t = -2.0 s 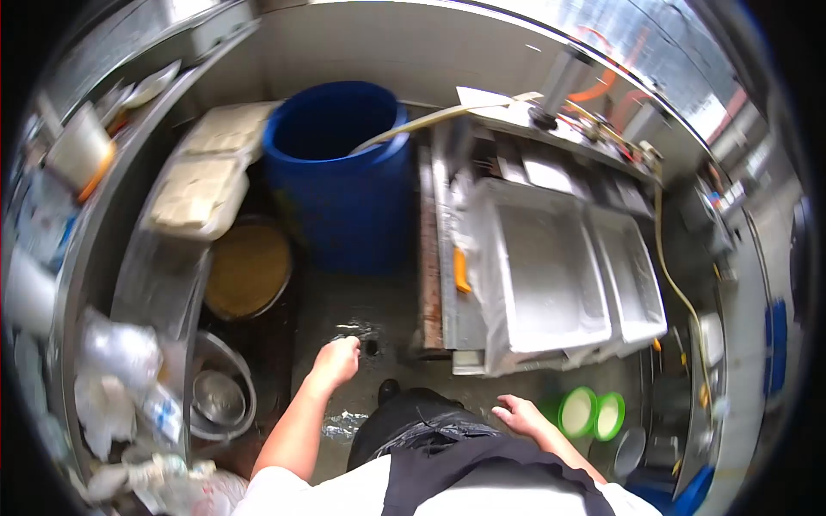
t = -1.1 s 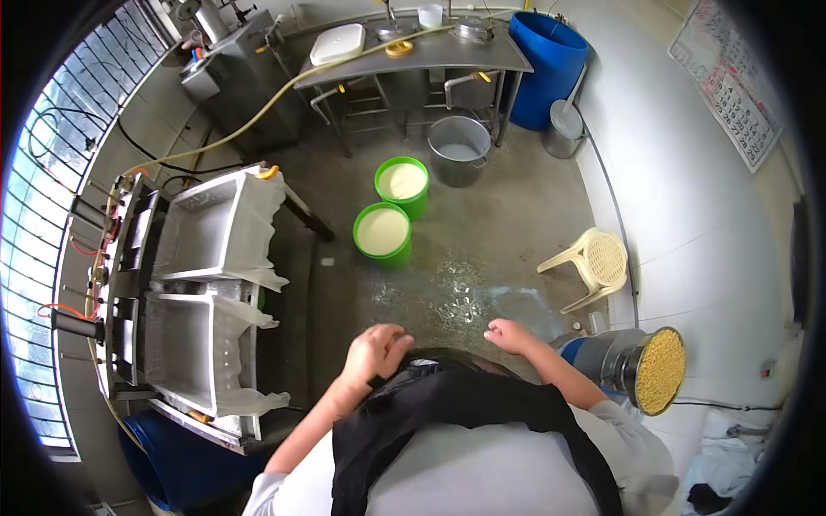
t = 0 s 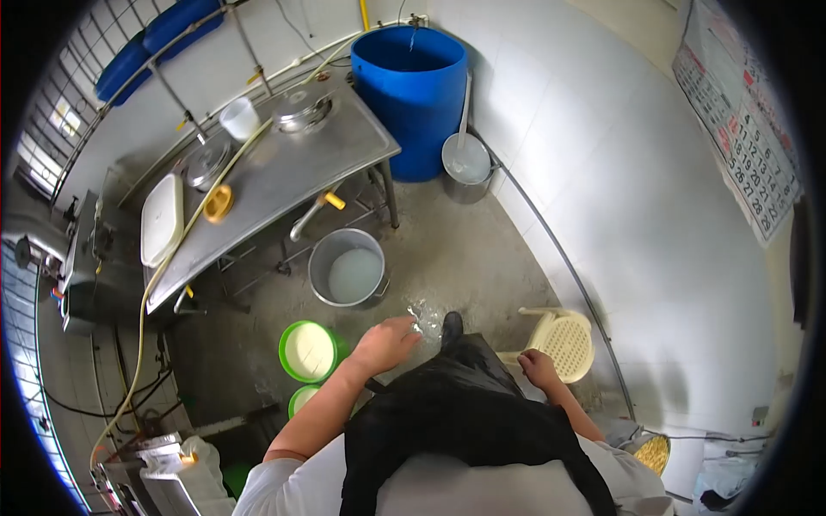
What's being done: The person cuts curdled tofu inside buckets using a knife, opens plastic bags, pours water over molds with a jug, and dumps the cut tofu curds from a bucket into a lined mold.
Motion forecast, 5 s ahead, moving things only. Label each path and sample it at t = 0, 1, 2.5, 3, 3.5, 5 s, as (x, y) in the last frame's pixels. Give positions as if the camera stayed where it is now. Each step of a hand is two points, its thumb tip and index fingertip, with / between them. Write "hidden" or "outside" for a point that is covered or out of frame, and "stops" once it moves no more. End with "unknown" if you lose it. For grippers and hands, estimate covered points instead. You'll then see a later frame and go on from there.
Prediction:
round metal lid with handle: (299, 104) (299, 104) (299, 104) (297, 103) (292, 78) (299, 94)
left hand: (418, 331)/(409, 325) (359, 75)/(350, 73) (435, 255)/(440, 259) (442, 251)/(447, 255) (371, 188)/(377, 194) (433, 273)/(437, 275)
right hand: (520, 354)/(523, 355) (456, 114)/(460, 120) (375, 126)/(383, 129) (309, 114)/(312, 116) (316, 75)/(318, 74) (324, 99)/(322, 98)

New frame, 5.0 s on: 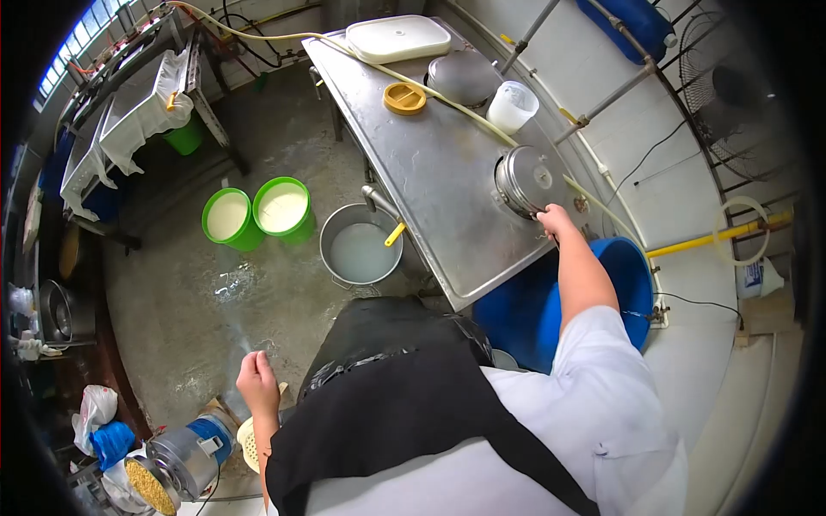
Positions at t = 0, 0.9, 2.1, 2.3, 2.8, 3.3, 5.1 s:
left hand: (261, 351)/(264, 353) (211, 317)/(208, 312) (82, 318)/(84, 323) (77, 317)/(77, 323) (60, 302)/(62, 306) (35, 272)/(36, 274) (61, 194)/(64, 195)
right hand: (538, 212)/(542, 209) (309, 245)/(314, 240) (107, 270)/(110, 268) (88, 253)/(91, 251) (57, 259)/(61, 260) (47, 246)/(50, 244) (55, 171)/(59, 170)

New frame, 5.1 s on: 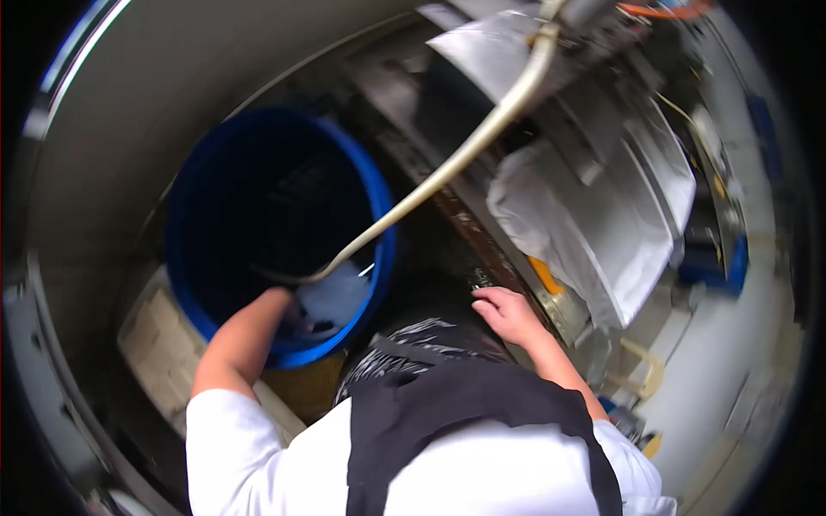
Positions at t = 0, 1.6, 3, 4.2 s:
white plastic jug: (328, 302) (502, 313) (708, 233) (703, 263)
left hand: (317, 319)/(318, 312) (664, 306)/(693, 213) (743, 193)/(739, 180) (734, 225)/(736, 210)
right hand: (478, 302)/(477, 290) (585, 403)/(582, 400) (667, 327)/(664, 325) (694, 312)/(694, 304)

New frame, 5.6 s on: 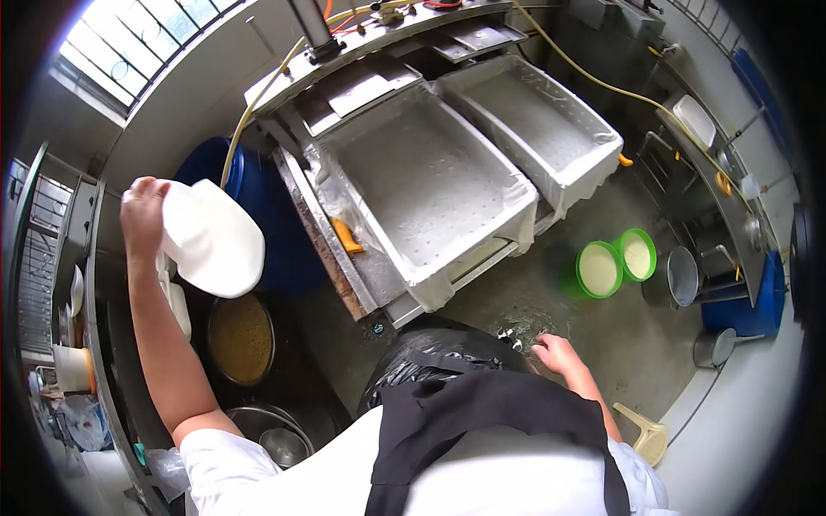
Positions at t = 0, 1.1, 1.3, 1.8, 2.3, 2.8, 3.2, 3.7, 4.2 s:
green bucket of tofu curds: (594, 270) (594, 270) (594, 270) (594, 270) (594, 270) (595, 271) (592, 272) (582, 292) (583, 295)
left hand: (163, 178)/(155, 176) (550, 306)/(546, 297) (478, 343)/(472, 335) (554, 290)/(540, 289) (593, 293)/(578, 287) (581, 264)/(571, 265) (576, 277)/(570, 273) (567, 305)/(560, 304) (582, 318)/(573, 318)
right hand: (535, 345)/(538, 339) (589, 421)/(588, 425) (615, 408)/(616, 405) (656, 342)/(658, 330) (639, 294)/(639, 291) (606, 290)/(609, 289) (611, 275)/(613, 269) (606, 286)/(602, 279) (600, 273)/(597, 268)

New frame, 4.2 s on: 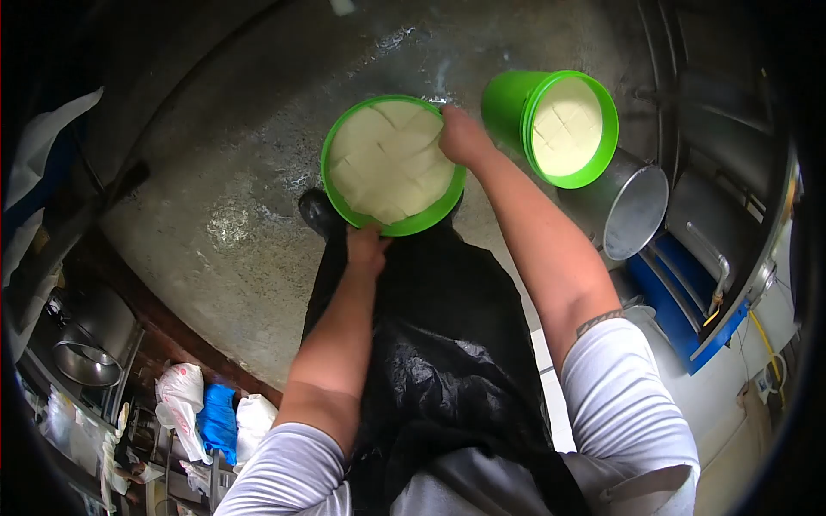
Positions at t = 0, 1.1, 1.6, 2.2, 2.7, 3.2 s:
green bucket of tofu curds: (392, 165) (158, 429) hidden hidden hidden hidden
left hand: (374, 214)/(363, 204) (152, 451)/(151, 448) unknown
right hand: (450, 132)/(448, 118) (214, 441)/(217, 393) unknown

